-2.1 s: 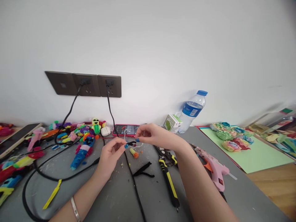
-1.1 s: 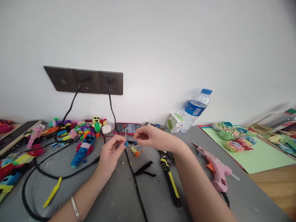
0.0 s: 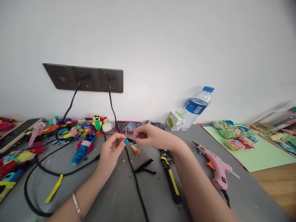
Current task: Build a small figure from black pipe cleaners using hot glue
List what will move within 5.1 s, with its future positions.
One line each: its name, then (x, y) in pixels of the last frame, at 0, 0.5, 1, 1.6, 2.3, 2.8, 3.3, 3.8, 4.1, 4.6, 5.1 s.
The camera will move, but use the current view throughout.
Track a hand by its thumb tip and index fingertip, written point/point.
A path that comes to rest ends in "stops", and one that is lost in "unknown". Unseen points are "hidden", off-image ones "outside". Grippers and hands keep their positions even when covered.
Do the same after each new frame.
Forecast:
black and gray pipe cleaner figure: (130, 141) (130, 140) (129, 139) (129, 139) (130, 137) (129, 138) (128, 138) (127, 139) (127, 138) stops
right hand: (137, 142)/(137, 144) (137, 141)/(137, 143) (136, 142)/(136, 145) (136, 141)/(136, 144) (140, 139)/(139, 139) (139, 142)/(138, 141) (137, 142)/(137, 142) (136, 142)/(136, 143) (137, 143)/(135, 143) (136, 143)/(134, 143) (134, 137)/(132, 137)

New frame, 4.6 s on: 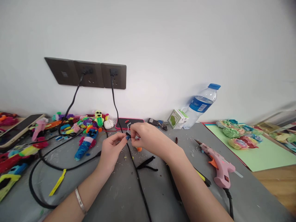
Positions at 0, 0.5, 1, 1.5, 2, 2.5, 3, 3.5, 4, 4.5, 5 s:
black and gray pipe cleaner figure: (128, 134) (127, 134) (127, 133) (128, 134) (129, 135) (128, 134) (127, 133) (127, 134) (128, 136) (129, 140) (130, 141)
left hand: (130, 137)/(128, 138) (128, 134)/(124, 134) (129, 136)/(125, 135) (129, 136)/(124, 134) (130, 136)/(126, 135) (130, 136)/(127, 136) (129, 134)/(125, 135) (128, 134)/(126, 138) (130, 135)/(128, 141) (133, 138)/(131, 143) (133, 139)/(130, 146)
right hand: (138, 140)/(136, 140) (137, 134)/(134, 133) (135, 133)/(133, 136) (149, 118)/(153, 123) (143, 124)/(143, 135) (132, 139)/(132, 136) (133, 136)/(132, 136) (133, 136)/(132, 136) (131, 139)/(134, 138) (133, 141)/(133, 138) (134, 143)/(129, 138)

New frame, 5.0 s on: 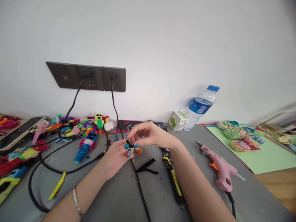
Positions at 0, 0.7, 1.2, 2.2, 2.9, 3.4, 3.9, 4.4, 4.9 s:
black and gray pipe cleaner figure: (129, 144) (130, 144) (132, 145) (132, 147) (132, 147) (132, 144) (133, 140) (133, 136) (133, 136)
left hand: (132, 142)/(130, 149) (133, 143)/(131, 149) (134, 144)/(133, 150) (136, 146)/(136, 152) (135, 146)/(134, 153) (133, 144)/(132, 150) (134, 143)/(132, 149) (133, 141)/(130, 138) (133, 141)/(129, 140)
right hand: (133, 145)/(128, 140) (133, 145)/(130, 142) (134, 147)/(130, 144) (134, 148)/(130, 146) (134, 149)/(131, 145) (134, 147)/(131, 143) (135, 142)/(134, 138) (136, 137)/(134, 135) (136, 137)/(134, 134)

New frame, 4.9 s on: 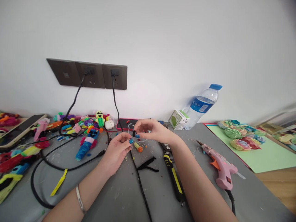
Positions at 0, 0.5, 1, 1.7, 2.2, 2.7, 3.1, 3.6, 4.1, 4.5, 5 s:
left hand: (134, 139)/(130, 138) (134, 138)/(129, 137) (135, 140)/(132, 137) (136, 140)/(142, 144) (130, 142)/(128, 141) (120, 139)/(116, 139) (120, 132)/(117, 141) (122, 131)/(118, 143) (124, 133)/(120, 142) stops

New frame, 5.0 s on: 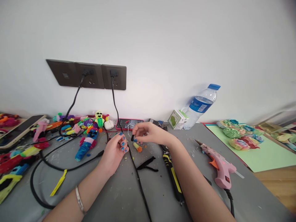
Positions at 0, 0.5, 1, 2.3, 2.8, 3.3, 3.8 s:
left hand: (125, 134)/(121, 142) (127, 134)/(123, 142) (130, 133)/(126, 141) (133, 136)/(128, 142) stops

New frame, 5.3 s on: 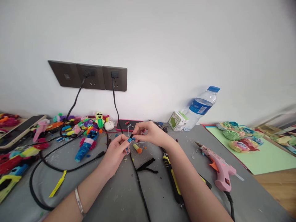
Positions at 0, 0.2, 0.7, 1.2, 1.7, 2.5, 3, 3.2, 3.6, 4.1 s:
right hand: (134, 138)/(135, 137) (134, 138)/(135, 137) (134, 138)/(135, 137) (134, 138)/(135, 137) (133, 138)/(133, 137) (133, 137)/(133, 139) (134, 138)/(133, 140) (134, 138)/(134, 140) (134, 137)/(134, 140) (135, 132)/(130, 133)

